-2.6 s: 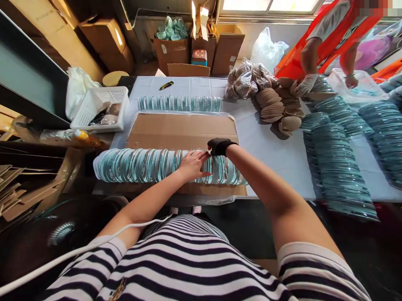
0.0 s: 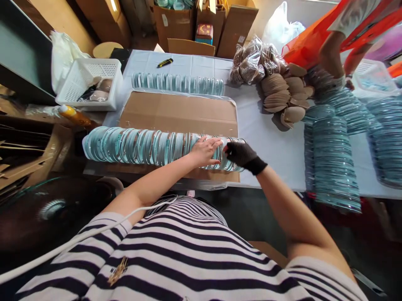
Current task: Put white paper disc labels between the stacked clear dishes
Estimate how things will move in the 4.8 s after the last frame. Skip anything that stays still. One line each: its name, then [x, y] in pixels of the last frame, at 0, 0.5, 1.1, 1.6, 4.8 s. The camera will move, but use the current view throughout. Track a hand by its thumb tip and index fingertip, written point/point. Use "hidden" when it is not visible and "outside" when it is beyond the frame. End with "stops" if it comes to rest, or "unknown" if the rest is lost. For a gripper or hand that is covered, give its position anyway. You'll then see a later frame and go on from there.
left hand: [220, 161]/[223, 143] [231, 160]/[234, 140] [232, 160]/[234, 142] [231, 162]/[235, 143] [66, 132]/[75, 130]
right hand: [227, 154]/[223, 152] [243, 141]/[241, 136] [236, 142]/[233, 140] [238, 142]/[235, 141] [87, 145]/[92, 141]

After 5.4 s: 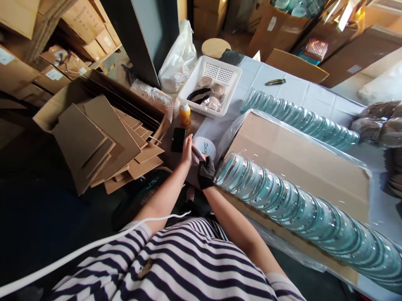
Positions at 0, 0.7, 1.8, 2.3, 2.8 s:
bunch of white paper disc labels: [199, 154] [205, 206] hidden hidden [223, 221]
left hand: [190, 137]/[193, 135] [188, 200]/[190, 203] [175, 197]/[172, 195] [180, 199]/[179, 197] [219, 221]/[220, 215]
right hand: [203, 158]/[201, 155] [213, 214]/[209, 210] unknown

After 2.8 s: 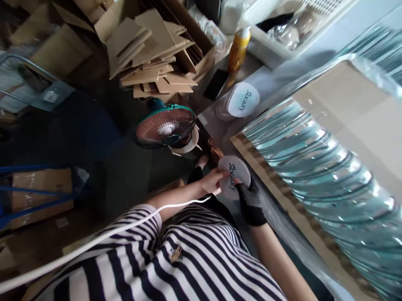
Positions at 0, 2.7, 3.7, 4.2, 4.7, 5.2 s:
bunch of white paper disc labels: [234, 177] [340, 240] outside outside outside outside
left hand: [230, 173]/[232, 172] [326, 259]/[315, 229] outside outside outside outside

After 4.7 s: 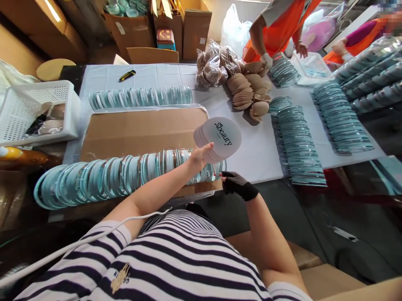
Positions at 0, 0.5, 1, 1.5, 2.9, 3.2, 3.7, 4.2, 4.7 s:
bunch of white paper disc labels: [219, 139] [208, 142] [202, 136] [202, 137] [184, 133] [183, 136] [183, 136] [183, 138] [166, 135]
white paper disc label: hidden [228, 142] [207, 169] hidden hidden hidden hidden hidden hidden
left hand: [214, 143]/[213, 137] [213, 147]/[210, 142] [197, 141]/[198, 135] [198, 142]/[197, 134] [180, 137]/[179, 130] [180, 139]/[179, 132] [179, 140]/[178, 131] [181, 144]/[180, 137] [164, 143]/[164, 136]
right hand: [223, 174]/[218, 174] [238, 156]/[239, 152] [208, 181]/[212, 178] [204, 177]/[202, 177] [201, 192]/[205, 187] [197, 180]/[199, 179] [193, 176]/[195, 178] [207, 155]/[216, 143] [199, 182]/[209, 175]

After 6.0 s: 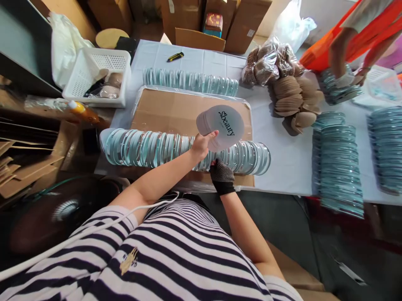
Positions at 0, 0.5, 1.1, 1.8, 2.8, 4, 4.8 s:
bunch of white paper disc labels: [221, 127] [220, 127] [201, 125] [201, 127] [185, 131] [182, 124] [162, 120]
left hand: [219, 131]/[215, 122] [219, 132]/[217, 125] [200, 130]/[199, 124] [198, 129]/[198, 120] [190, 136]/[190, 133] [181, 128]/[181, 126] [158, 120]/[160, 116]
right hand: [214, 163]/[213, 165] [234, 152]/[233, 146] [234, 179]/[243, 180] [202, 165]/[203, 166] [212, 157]/[226, 152] [195, 153]/[198, 151] [178, 179]/[184, 171]

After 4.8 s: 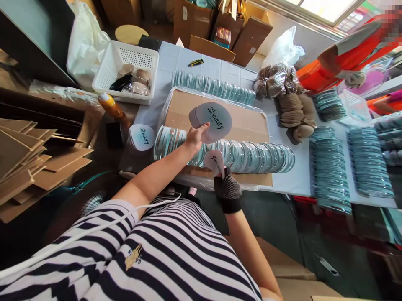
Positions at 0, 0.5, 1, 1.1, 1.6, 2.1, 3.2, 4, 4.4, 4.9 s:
bunch of white paper disc labels: [211, 122] [209, 124] [210, 122] [210, 123] [209, 124] [204, 134] [194, 121] [183, 117] [169, 112] [154, 102]
white paper disc label: [215, 164] [212, 156] hidden hidden hidden hidden hidden hidden hidden hidden
white paper disc label: hidden hidden hidden hidden hidden hidden hidden [195, 115] [195, 166] [183, 154]
left hand: [209, 122]/[207, 118] [209, 123]/[207, 120] [210, 124]/[208, 120] [210, 125]/[208, 120] [209, 126]/[208, 124] [211, 139]/[209, 137] [191, 120]/[190, 117] [192, 123]/[189, 121] [166, 113]/[165, 112] [152, 107]/[152, 104]
right hand: [221, 178]/[222, 171] [210, 163]/[214, 163] [208, 162]/[208, 165] [207, 159]/[205, 165] [205, 159]/[203, 160] [220, 147]/[231, 134] [198, 160]/[197, 160] [202, 130]/[202, 122] [203, 176]/[207, 166] [186, 162]/[187, 161]

